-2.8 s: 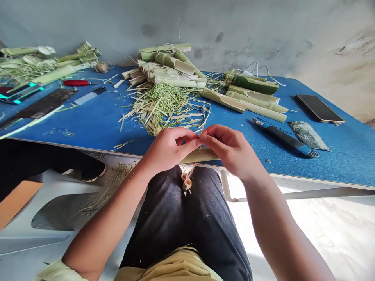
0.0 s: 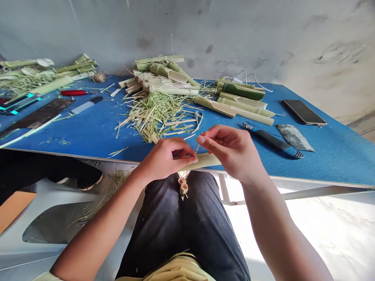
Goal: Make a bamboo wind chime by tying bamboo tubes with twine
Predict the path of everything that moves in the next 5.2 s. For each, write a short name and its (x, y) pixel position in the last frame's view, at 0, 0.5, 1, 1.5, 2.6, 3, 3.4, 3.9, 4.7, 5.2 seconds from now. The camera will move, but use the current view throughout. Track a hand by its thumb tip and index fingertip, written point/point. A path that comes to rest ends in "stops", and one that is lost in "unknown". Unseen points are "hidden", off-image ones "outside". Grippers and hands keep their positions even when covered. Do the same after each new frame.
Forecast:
split bamboo crossbar with twine: (204, 161) (201, 162) (196, 163) (196, 162) (192, 165) (192, 167) (222, 160) (270, 94) (222, 140) (222, 140)
pair of bamboo tubes strung on twine: (183, 186) (183, 187) (181, 191) (174, 186) (174, 200) (181, 189) (194, 205) (164, 177) (111, 128) (111, 128)
slant-cut bamboo tube: (243, 100) (243, 100) (243, 100) (243, 100) (243, 100) (243, 100) (243, 100) (243, 100) (243, 100) (248, 94)
left hand: (197, 159)/(193, 159) (191, 171)/(192, 157) (186, 168)/(187, 159) (187, 170)/(186, 159) (143, 189)/(146, 189) (184, 204)/(183, 184) (198, 231)/(200, 203) unknown
right hand: (191, 139)/(203, 146) (197, 134)/(204, 143) (190, 149)/(194, 156) (194, 154)/(193, 151) (202, 169)/(200, 158) (199, 175)/(200, 162) (233, 193)/(232, 160) (277, 119)/(281, 105) (277, 94)/(276, 99) (272, 93)/(267, 99)

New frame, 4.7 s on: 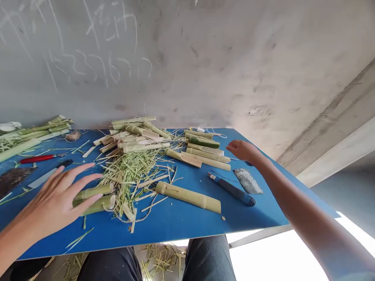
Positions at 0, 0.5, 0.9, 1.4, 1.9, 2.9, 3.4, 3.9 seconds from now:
slant-cut bamboo tube: (184, 158) (187, 156) (158, 149) (171, 218) (165, 221) (146, 227) (141, 223) (141, 226)
slant-cut bamboo tube: (205, 149) (208, 146) (205, 145) (182, 171) stops
gray sandpaper sheet: (248, 181) (248, 181) (248, 181) (245, 178) (243, 175) (149, 218) (144, 212) (150, 208)
left hand: (100, 192)/(107, 176) (182, 157)/(184, 153) (151, 161)/(151, 151) (166, 227)/(165, 211) (153, 228)/(153, 216) (146, 232)/(138, 232) (145, 230)/(135, 228) (142, 230)/(130, 235)
right hand: (225, 148)/(227, 150) (223, 146)/(222, 148) (223, 148)/(227, 157) (202, 170)/(204, 170) (241, 180)/(243, 173) (152, 231)/(142, 213) (155, 219)/(154, 213) (153, 215)/(153, 211)

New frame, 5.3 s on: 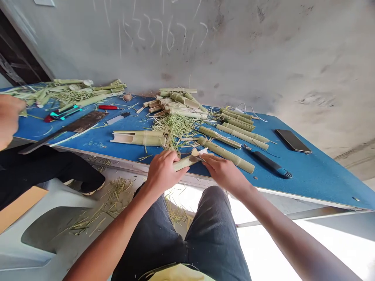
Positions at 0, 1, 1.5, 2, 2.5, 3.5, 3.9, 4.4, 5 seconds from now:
gray sandpaper sheet: (202, 158) (203, 152) (204, 154) (206, 153) (202, 153) (188, 151) (194, 145) (198, 148) (203, 144)
left hand: (184, 167)/(177, 165) (185, 165)/(175, 165) (185, 165)/(175, 166) (184, 165)/(174, 166) (184, 164)/(177, 165) (186, 162)/(176, 165) (185, 165)/(179, 162) (185, 164)/(182, 160) (186, 165)/(185, 158)
right hand: (200, 163)/(192, 158) (201, 160)/(196, 157) (201, 161)/(195, 158) (203, 160)/(195, 155) (202, 160)/(194, 154) (188, 159)/(182, 155) (197, 152)/(191, 147) (195, 155)/(191, 160) (196, 153)/(193, 161)

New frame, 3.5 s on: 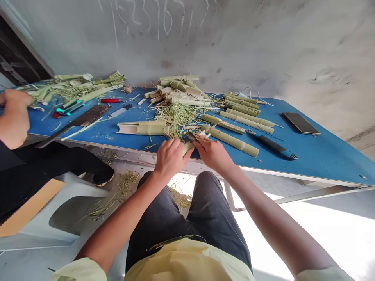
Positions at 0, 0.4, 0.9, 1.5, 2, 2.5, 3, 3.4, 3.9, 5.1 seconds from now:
gray sandpaper sheet: (192, 137) (198, 132) (202, 135) (207, 130) (194, 138) (191, 137) (197, 136) (197, 141) (196, 140) (199, 146)
left hand: (190, 148)/(181, 152) (190, 151)/(184, 149) (190, 150)/(187, 147) (191, 151)/(189, 145) (191, 151)/(189, 145) (190, 148)/(187, 144) (190, 147)/(185, 146) (195, 150)/(188, 151) (196, 148)/(188, 152) (195, 149)/(191, 145)
right hand: (192, 145)/(186, 142) (201, 138)/(195, 134) (199, 141)/(195, 146) (200, 139)/(197, 147) (200, 141)/(194, 141) (199, 139)/(195, 142) (199, 143)/(195, 145) (198, 147)/(191, 145) (196, 143)/(192, 148) (208, 146)/(201, 142)

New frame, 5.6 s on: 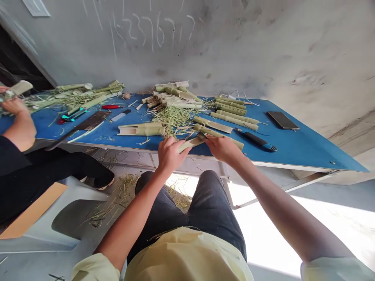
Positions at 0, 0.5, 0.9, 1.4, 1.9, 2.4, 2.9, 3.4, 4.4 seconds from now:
gray sandpaper sheet: (202, 137) (193, 140) (199, 139) (205, 137) (208, 136) (206, 136) (210, 136) (202, 137) (193, 146)
left hand: (189, 147)/(186, 142) (188, 147)/(186, 142) (189, 146)/(185, 143) (189, 148)/(187, 143) (189, 147)/(186, 142) (189, 148)/(187, 142) (188, 148)/(186, 143) (186, 149)/(184, 144) (181, 149)/(183, 142)
right hand: (201, 144)/(196, 142) (196, 146)/(190, 142) (200, 143)/(194, 142) (203, 143)/(199, 144) (202, 143)/(199, 142) (201, 143)/(199, 143) (206, 142)/(206, 141) (207, 139)/(205, 139) (202, 148)/(192, 149)

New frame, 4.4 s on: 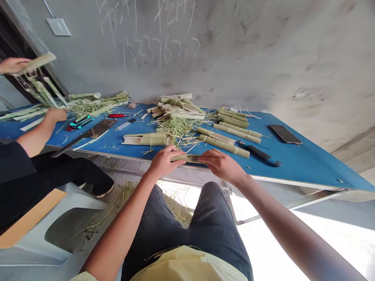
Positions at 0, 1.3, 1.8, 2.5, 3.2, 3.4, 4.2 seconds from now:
gray sandpaper sheet: (196, 158) (211, 160) (202, 159) (195, 159) (207, 159) (191, 159) (214, 157)
right hand: (205, 161)/(195, 161) (215, 160)/(209, 161) (206, 165)/(202, 163) (197, 160)/(195, 161) (205, 161)/(204, 164) (191, 161)/(190, 163) (212, 160)/(210, 162)

